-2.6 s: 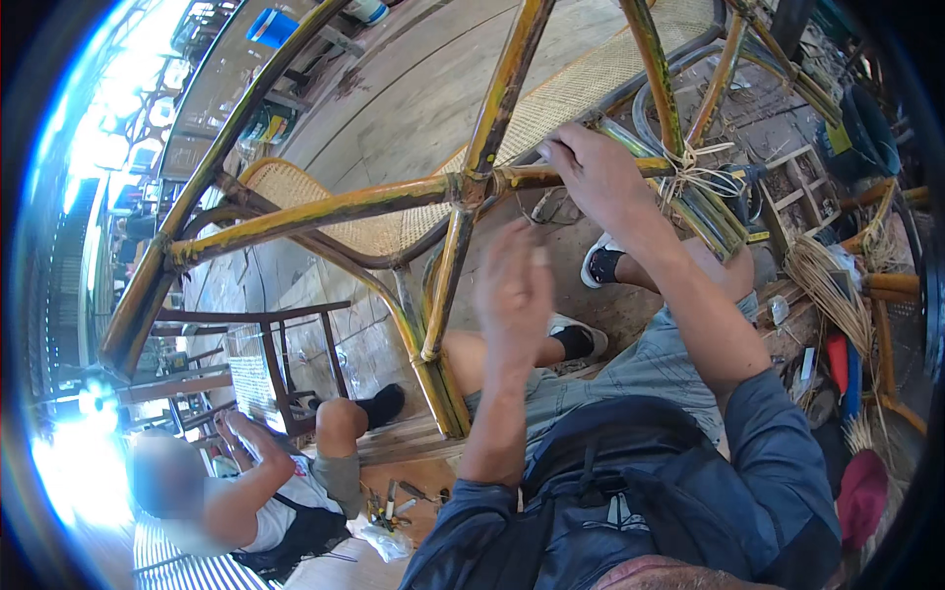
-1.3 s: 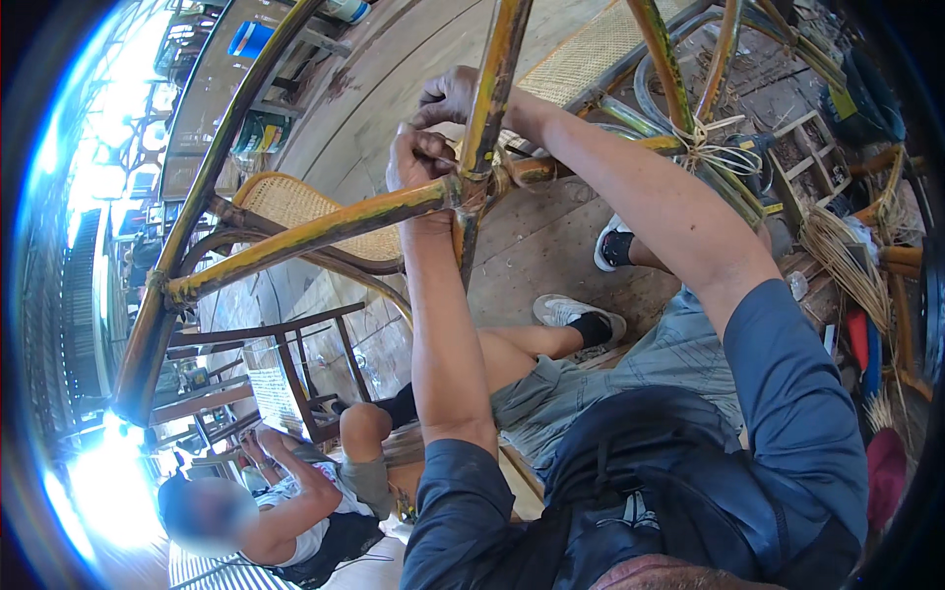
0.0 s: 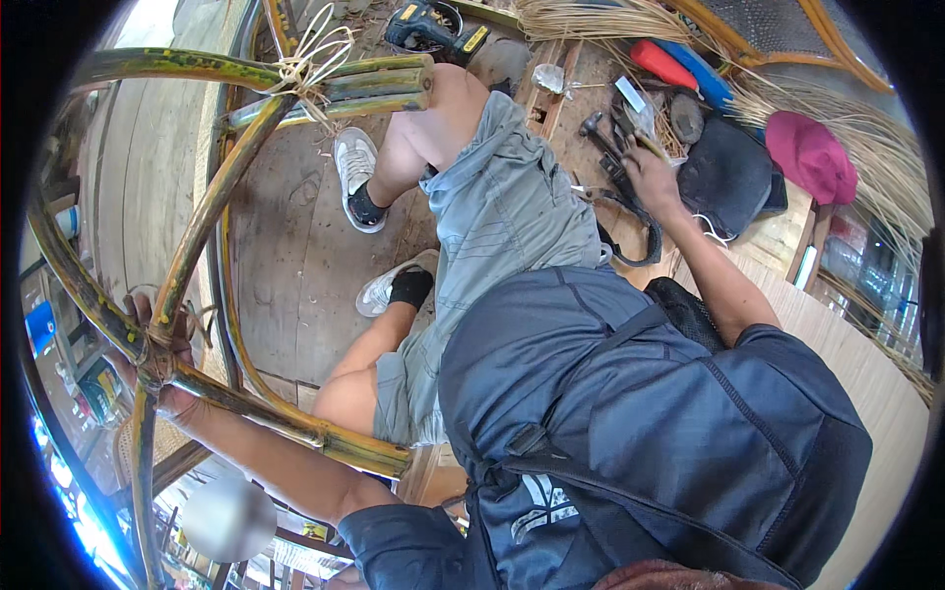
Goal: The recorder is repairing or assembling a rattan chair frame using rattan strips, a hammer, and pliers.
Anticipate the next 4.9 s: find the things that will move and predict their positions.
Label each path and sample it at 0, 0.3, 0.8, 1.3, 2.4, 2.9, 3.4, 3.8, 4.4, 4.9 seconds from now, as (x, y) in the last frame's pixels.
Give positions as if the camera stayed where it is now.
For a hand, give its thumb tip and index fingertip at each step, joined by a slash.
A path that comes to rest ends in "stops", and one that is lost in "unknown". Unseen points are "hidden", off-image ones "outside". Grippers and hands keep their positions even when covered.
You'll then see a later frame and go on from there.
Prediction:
black-handled pliers: (626, 136) (626, 136) (649, 147) (642, 136) (231, 313) (203, 327) (204, 333) (204, 355) (200, 357) (205, 322)
brown rattan binding strip: (165, 354) (161, 350) (160, 348) (153, 345) (166, 322) (158, 346) (157, 344) (157, 350) (156, 353) (159, 336)
rattan chair frame: (155, 361) (152, 356) (150, 354) (146, 350) (165, 327) (162, 332) (160, 336) (162, 342) (164, 338) (165, 323)
left hand: (111, 349)/(121, 303) (109, 356)/(130, 312) (114, 340)/(130, 308) (108, 352)/(130, 306) (123, 342)/(134, 312) (125, 334)/(139, 311) (123, 343)/(139, 325) (125, 344)/(140, 330) (128, 342)/(142, 329) (130, 331)/(140, 324)
right hand: (626, 159)/(627, 151) (617, 199)/(622, 198) (649, 161)/(650, 156) (641, 137)/(649, 137) (247, 336)/(270, 331) (211, 349)/(246, 348) (210, 357)/(238, 363) (205, 372)/(230, 379) (206, 383)/(228, 387) (210, 358)/(217, 341)

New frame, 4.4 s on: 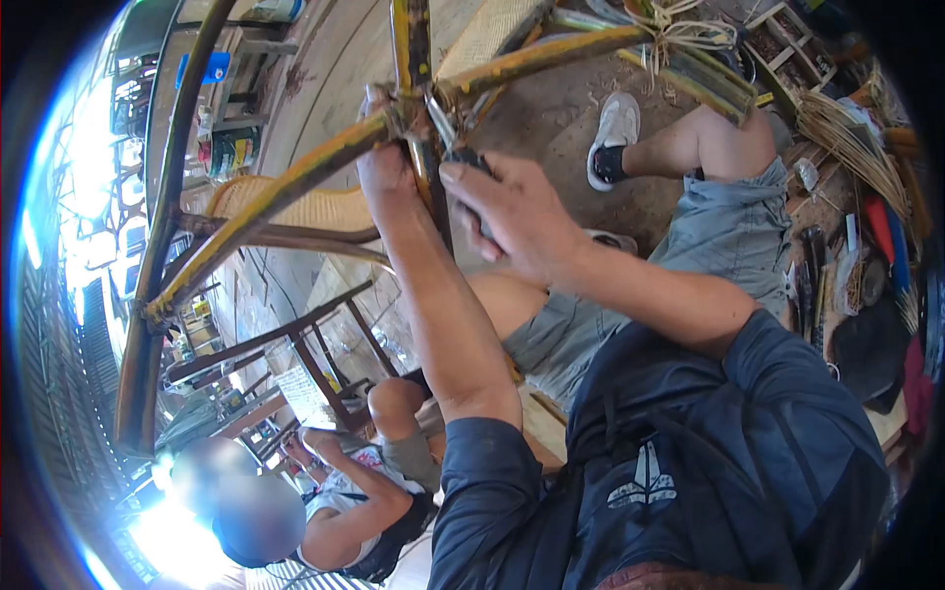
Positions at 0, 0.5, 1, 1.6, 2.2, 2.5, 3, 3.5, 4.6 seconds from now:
black-handled pliers: (456, 149) (468, 132) (474, 133) (475, 129) (475, 127) (466, 123) (471, 133) (479, 121) (463, 65)
brown rattan binding strip: (413, 112) (420, 105) (428, 108) (430, 105) (434, 108) (429, 104) (427, 103) (437, 108) (425, 120)
rattan chair frame: (412, 114) (419, 105) (425, 109) stops
left hand: (369, 89)/(393, 92) (378, 84)/(391, 87) (384, 85)/(399, 89) (385, 84)/(402, 87) (387, 87)/(407, 89) (385, 87)/(408, 89) (390, 89)/(407, 97) (391, 85)/(407, 90) (390, 126)/(400, 133)
right hand: (452, 170)/(463, 192) (456, 159)/(467, 154) (468, 162)/(479, 157) (460, 154)/(472, 166) (460, 150)/(471, 152) (453, 142)/(467, 125) (461, 156)/(482, 181) (460, 140)/(478, 116) (448, 94)/(462, 97)

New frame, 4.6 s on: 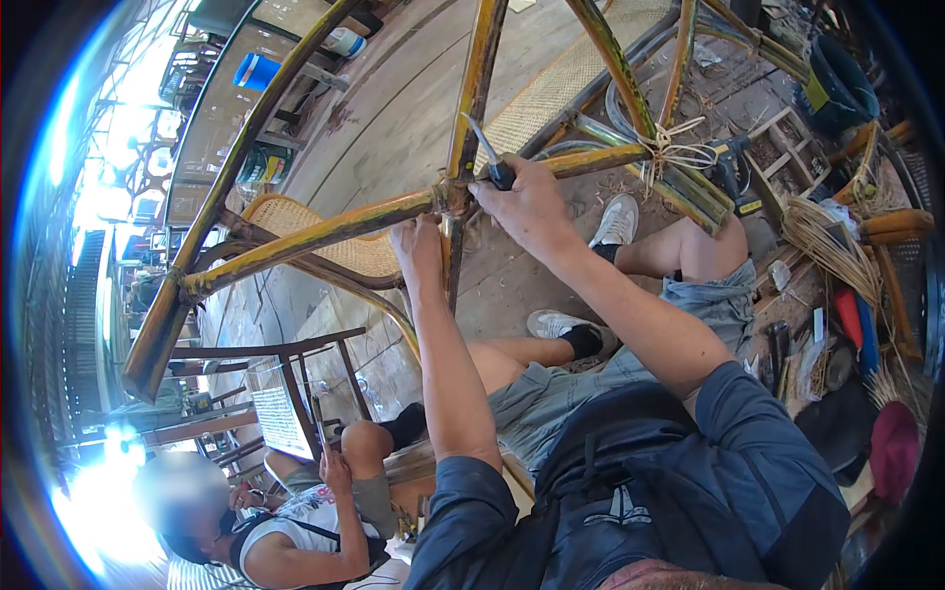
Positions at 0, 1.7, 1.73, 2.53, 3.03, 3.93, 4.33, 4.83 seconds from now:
black-handled pliers: (495, 164) (510, 256) (512, 254) (487, 176) (484, 165) (497, 230) (478, 279) (525, 130)
brown rattan binding strip: (452, 199) (460, 199) (461, 199) (433, 206) (443, 198) (466, 199) (455, 207) (453, 167)
rattan chair frame: (456, 195) (456, 195) (456, 195) (435, 206) (446, 198) (468, 185) stops
left hand: (423, 198)/(429, 205) (462, 208)/(489, 201) (465, 212)/(494, 204) (452, 130)/(470, 128) (421, 175)/(456, 173) (468, 210)/(480, 215) (443, 242)/(437, 229) (406, 126)/(425, 120)
right hand: (478, 186)/(488, 191) (501, 260)/(499, 238) (501, 258)/(498, 237) (478, 189)/(496, 169) (485, 171)/(494, 159) (476, 247)/(475, 222) (455, 301)/(441, 275) (478, 160)/(474, 139)

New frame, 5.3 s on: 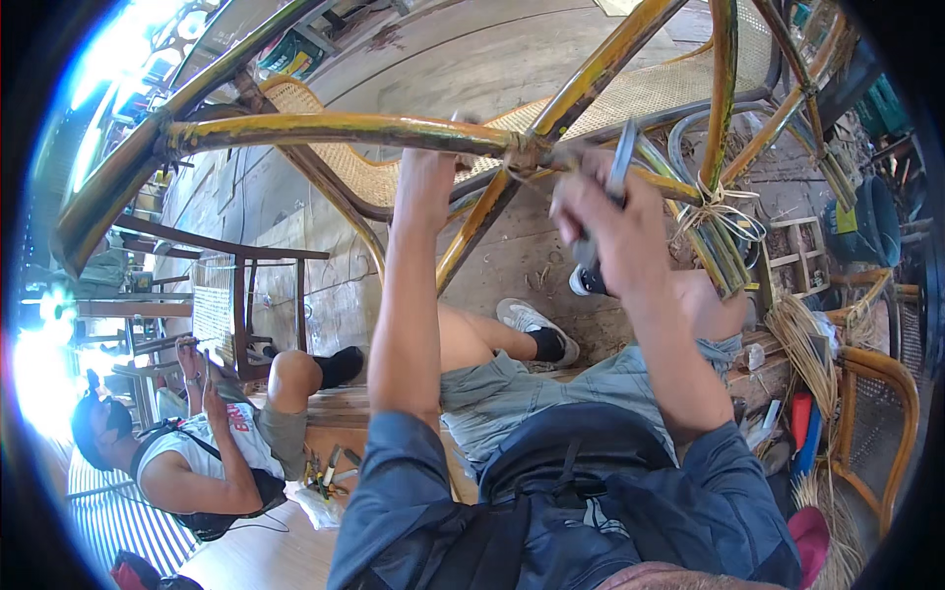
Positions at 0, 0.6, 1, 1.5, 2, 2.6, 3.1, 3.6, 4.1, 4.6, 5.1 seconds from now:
black-handled pliers: (616, 184) (568, 275) (668, 192) (677, 82) (605, 59) (595, 56) (580, 210) (472, 261) (607, 106) (580, 237) (684, 206)
brown rattan binding strip: (524, 156) (525, 159) (521, 148) (520, 145) (519, 145) (494, 140) (518, 181) (505, 186) (511, 130) (530, 177) hidden
rattan chair frame: (529, 150) (529, 150) (529, 150) (533, 149) (533, 145) (535, 143) (532, 147) (532, 147) (532, 147) (532, 147) (552, 149)
left hand: (454, 116)/(470, 137) (471, 189)/(481, 198) (516, 205)/(493, 174) (515, 174)/(501, 169) (489, 146)/(497, 148) (470, 156)/(466, 141) (561, 223)/(561, 231) (495, 205)/(478, 170) (459, 75)/(477, 93) (465, 172)/(472, 165) (502, 161)/(502, 130)
right hand: (557, 190)/(553, 180) (530, 264)/(537, 220) (620, 183)/(622, 157) (619, 73)/(616, 55) (576, 64)/(577, 48) (574, 68)/(576, 50) (563, 217)/(562, 205) (478, 278)/(485, 240) (545, 117)/(563, 103) (544, 235)/(546, 240) (710, 137)/(686, 139)

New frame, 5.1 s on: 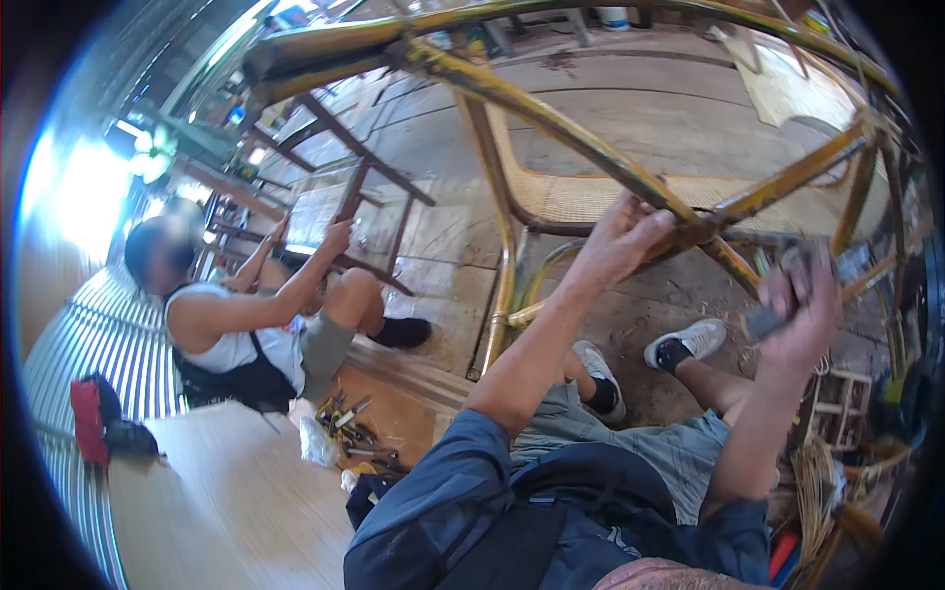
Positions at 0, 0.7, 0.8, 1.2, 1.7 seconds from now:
black-handled pliers: (780, 307) (895, 295) (908, 293) (651, 383) (639, 416)
rattan chair frame: (697, 227) (685, 231) (691, 227) (667, 230) (673, 221)
left hand: (666, 220)/(670, 196) (657, 227)/(664, 212) (675, 230)/(684, 215) (676, 243)/(678, 225) (682, 243)/(673, 242)

